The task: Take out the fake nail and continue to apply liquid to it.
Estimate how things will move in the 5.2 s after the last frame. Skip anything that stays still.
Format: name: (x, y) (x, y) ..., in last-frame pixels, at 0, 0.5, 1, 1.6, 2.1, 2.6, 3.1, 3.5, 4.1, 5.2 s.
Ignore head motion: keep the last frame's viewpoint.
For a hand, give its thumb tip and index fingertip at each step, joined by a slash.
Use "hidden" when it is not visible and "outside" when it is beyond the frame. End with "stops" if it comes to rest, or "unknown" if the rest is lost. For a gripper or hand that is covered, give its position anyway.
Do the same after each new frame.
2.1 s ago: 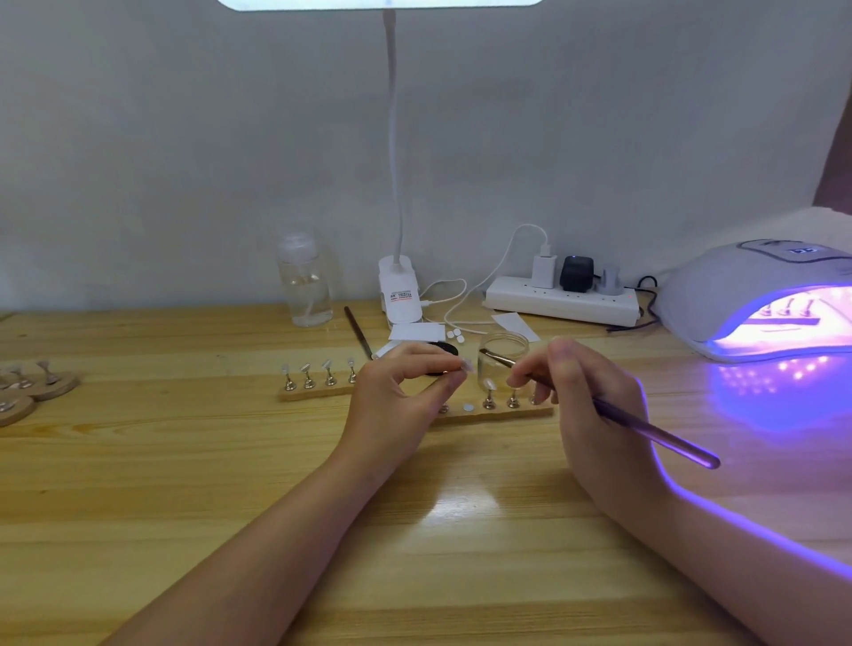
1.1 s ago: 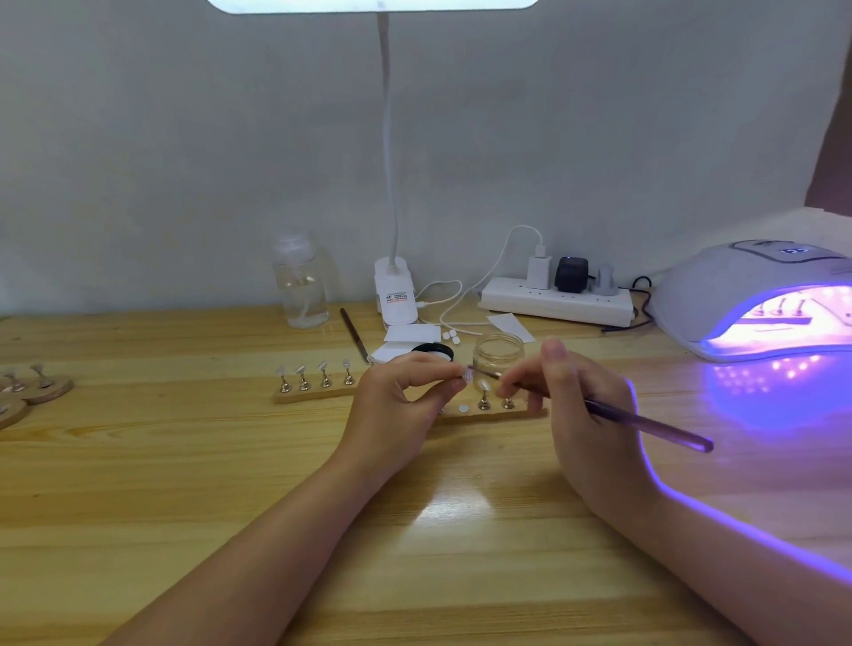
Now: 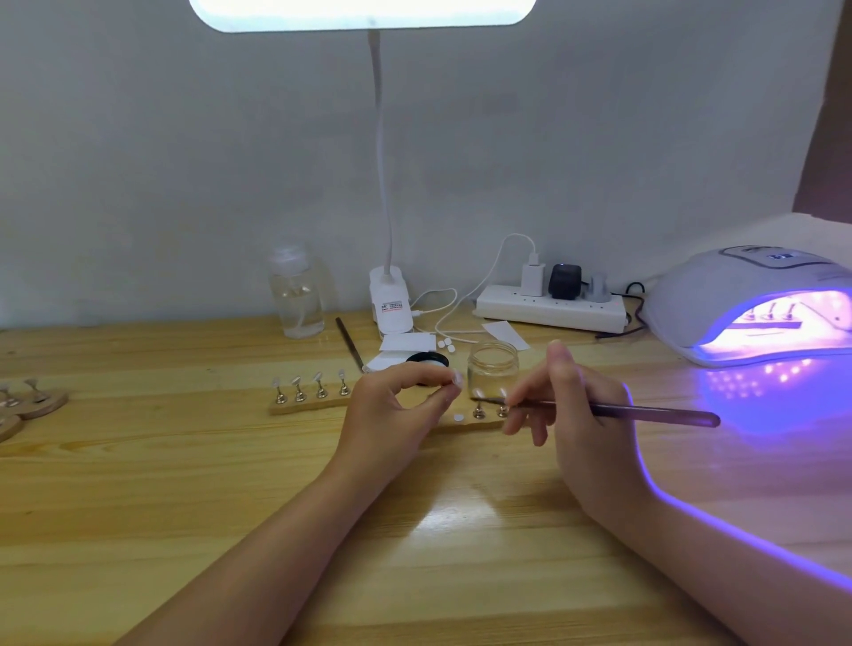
brown-handled nail brush: (595, 410) (615, 384) (623, 377) (622, 379) (611, 382) (601, 378) (578, 286) (514, 317) (585, 292) (551, 368)
wooden nail holder strip: (477, 422) (477, 422) (478, 421) (478, 423) (465, 440) stops
fake nail on metal stand: (455, 381) (464, 401) (459, 408) (457, 407) (438, 416) stops
fake nail on metal stand: (478, 406) (478, 406) (478, 406) (478, 406) (463, 418) (465, 421) (432, 381) (435, 378) (437, 373) (437, 371)
fake nail on metal stand: (503, 405) (503, 405) (503, 405) (503, 405) (487, 420) stops
fake nail on metal stand: (525, 403) (525, 403) (525, 403) (525, 403) (511, 418) stops
left hand: (461, 386)/(469, 382) (467, 394)/(476, 390) (473, 400)/(460, 343) (474, 423)/(468, 356) (488, 421)/(478, 408) (477, 416)/(471, 420) (456, 387)/(448, 383) (456, 388)/(455, 379) (452, 385)/(450, 371) (443, 377)/(450, 362)
right hand: (551, 340)/(501, 396) (588, 323)/(536, 373) (601, 320)/(552, 364) (596, 321)/(548, 367) (572, 323)/(538, 355) (545, 323)/(537, 333) (508, 273)/(526, 300) (464, 321)/(508, 336) (549, 271)/(561, 310) (490, 313)/(462, 370)

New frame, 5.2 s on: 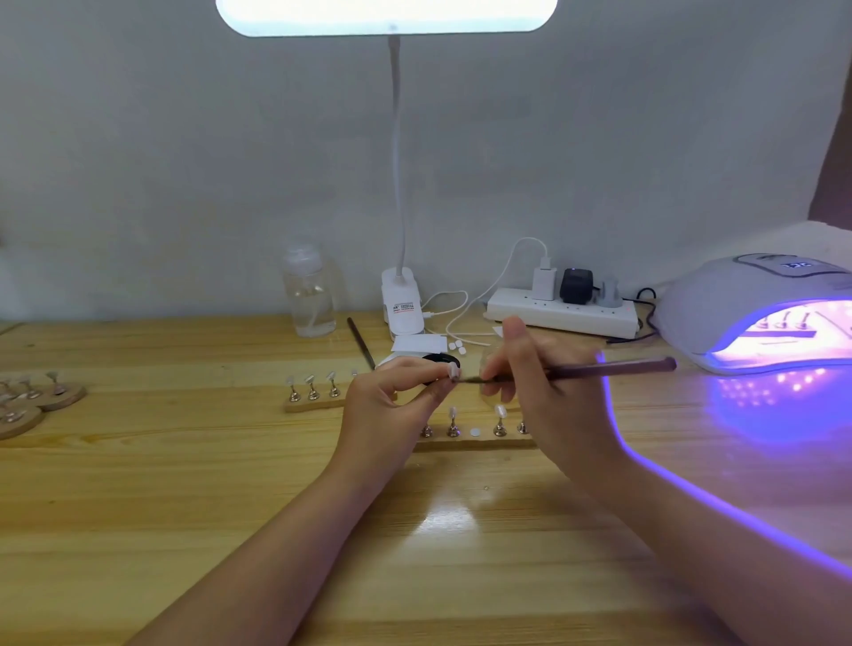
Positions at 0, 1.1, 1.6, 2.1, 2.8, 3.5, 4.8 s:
right hand: (507, 317)/(478, 372) (511, 312)/(478, 371) (510, 312)/(483, 373) (510, 312)/(480, 370) (527, 302)/(486, 358) (504, 329)/(470, 381) (514, 317)/(473, 377)

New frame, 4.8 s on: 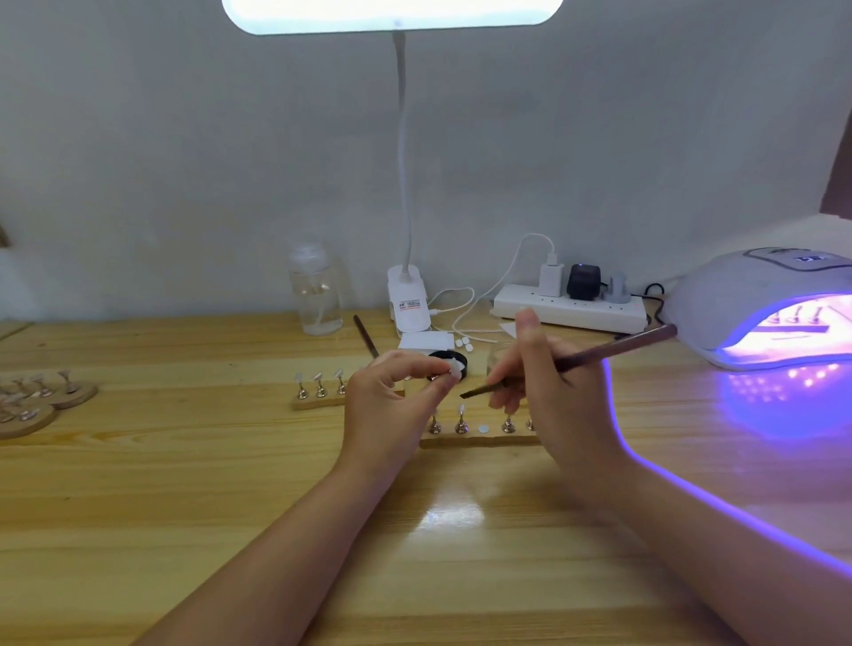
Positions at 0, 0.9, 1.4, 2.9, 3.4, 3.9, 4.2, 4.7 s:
right hand: (523, 313)/(482, 373) (514, 310)/(475, 357) (506, 309)/(475, 365) (506, 310)/(476, 358) (510, 312)/(476, 361) (513, 313)/(478, 368) (521, 308)/(482, 356) (518, 313)/(479, 377)

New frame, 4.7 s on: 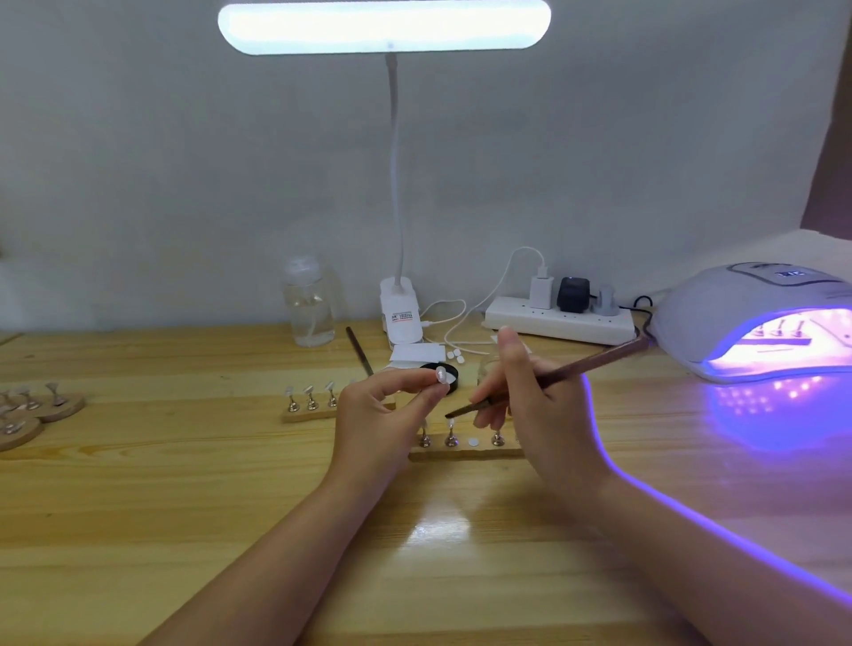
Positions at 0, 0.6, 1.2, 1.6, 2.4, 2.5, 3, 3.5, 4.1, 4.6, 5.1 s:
brown-handled nail brush: (550, 378) (522, 401) (538, 417) (538, 419) (537, 410) (534, 412) (565, 389) (576, 305) (556, 301) (603, 289) (571, 400)
fake nail on metal stand: (442, 378) (455, 385) (476, 423) (463, 424) stops
fake nail on metal stand: (498, 434) (498, 434) (498, 434) (498, 434) (486, 390) (478, 389) (454, 388) stops
left hand: (450, 386)/(451, 375) (463, 397)/(465, 381) (470, 446)/(458, 385) (462, 443)/(454, 390) (476, 420)/(467, 380) (472, 410)/(472, 386) (460, 398)/(460, 399) (458, 397)/(459, 396) (450, 399)/(459, 397) stops
right hand: (505, 328)/(467, 391) (445, 395)/(463, 368) (467, 420)/(480, 404) (470, 427)/(483, 403) (474, 391)/(487, 378) (468, 389)/(481, 379) (511, 342)/(486, 332) (518, 291)/(556, 317) (511, 294)/(541, 314) (566, 262)/(572, 302) (525, 344)/(484, 382)

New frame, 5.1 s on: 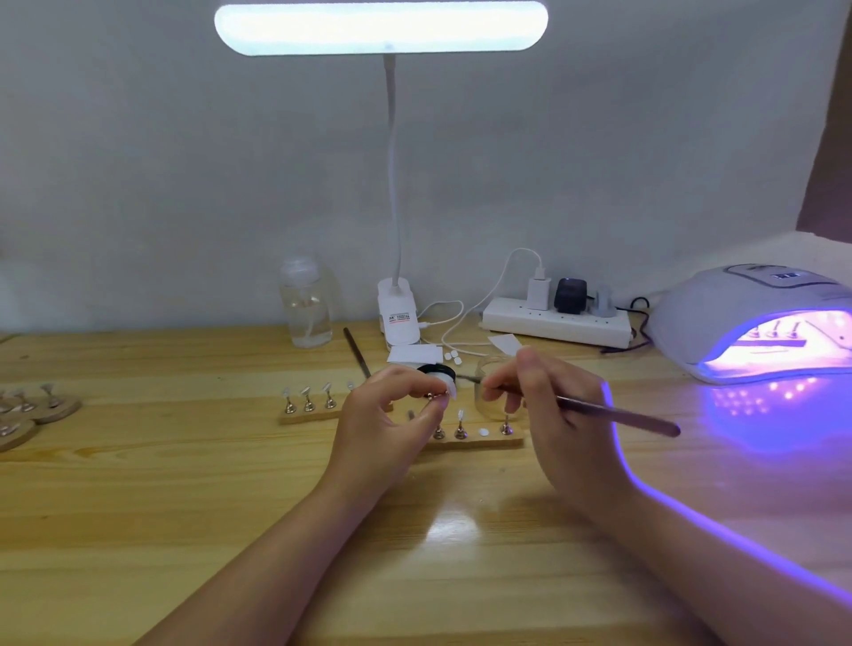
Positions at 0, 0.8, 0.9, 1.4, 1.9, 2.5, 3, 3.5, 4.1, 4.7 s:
brown-handled nail brush: (567, 402) (565, 414) (553, 415) (557, 407) (551, 407) (550, 429) (565, 421) (566, 417) (558, 417) (556, 411)
right hand: (522, 347)/(481, 384) (519, 359)/(478, 402) (513, 359)/(476, 397) (520, 352)/(477, 392) (516, 353)/(470, 386) (512, 368)/(469, 389) (521, 358)/(473, 401) (522, 358)/(476, 409) (516, 355)/(468, 395) (518, 352)/(469, 390)

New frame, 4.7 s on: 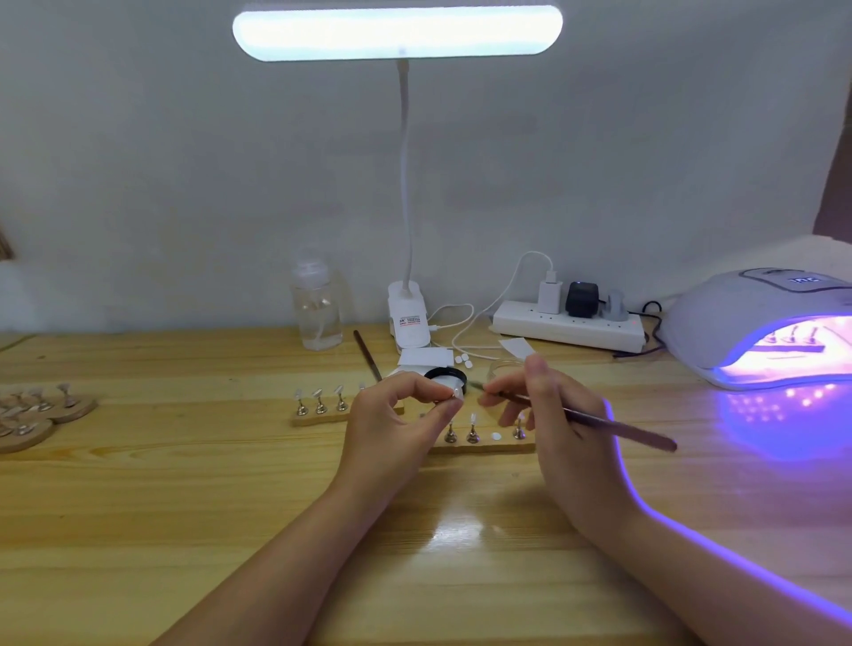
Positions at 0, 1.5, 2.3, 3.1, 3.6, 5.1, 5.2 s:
brown-handled nail brush: (572, 416) (583, 412) (543, 419) (554, 425) (569, 421) (592, 318) (568, 317)
fake nail on metal stand: (455, 394) (458, 395) (463, 394) (500, 425) (492, 425) stops
fake nail on metal stand: (519, 429) (519, 429) (519, 429) (519, 429) (519, 424) (471, 392) (470, 391)
left hand: (463, 399)/(461, 401) (463, 400)/(460, 399) (468, 404)/(478, 389) (483, 442)/(468, 376) (475, 440)/(453, 365) (471, 405)/(482, 395) (471, 401)/(473, 379)
right hand: (533, 356)/(483, 394) (536, 350)/(489, 401) (464, 410)/(476, 381) (496, 423)/(497, 404) (509, 423)/(511, 400) (541, 295)/(533, 329) (518, 304)/(540, 336)

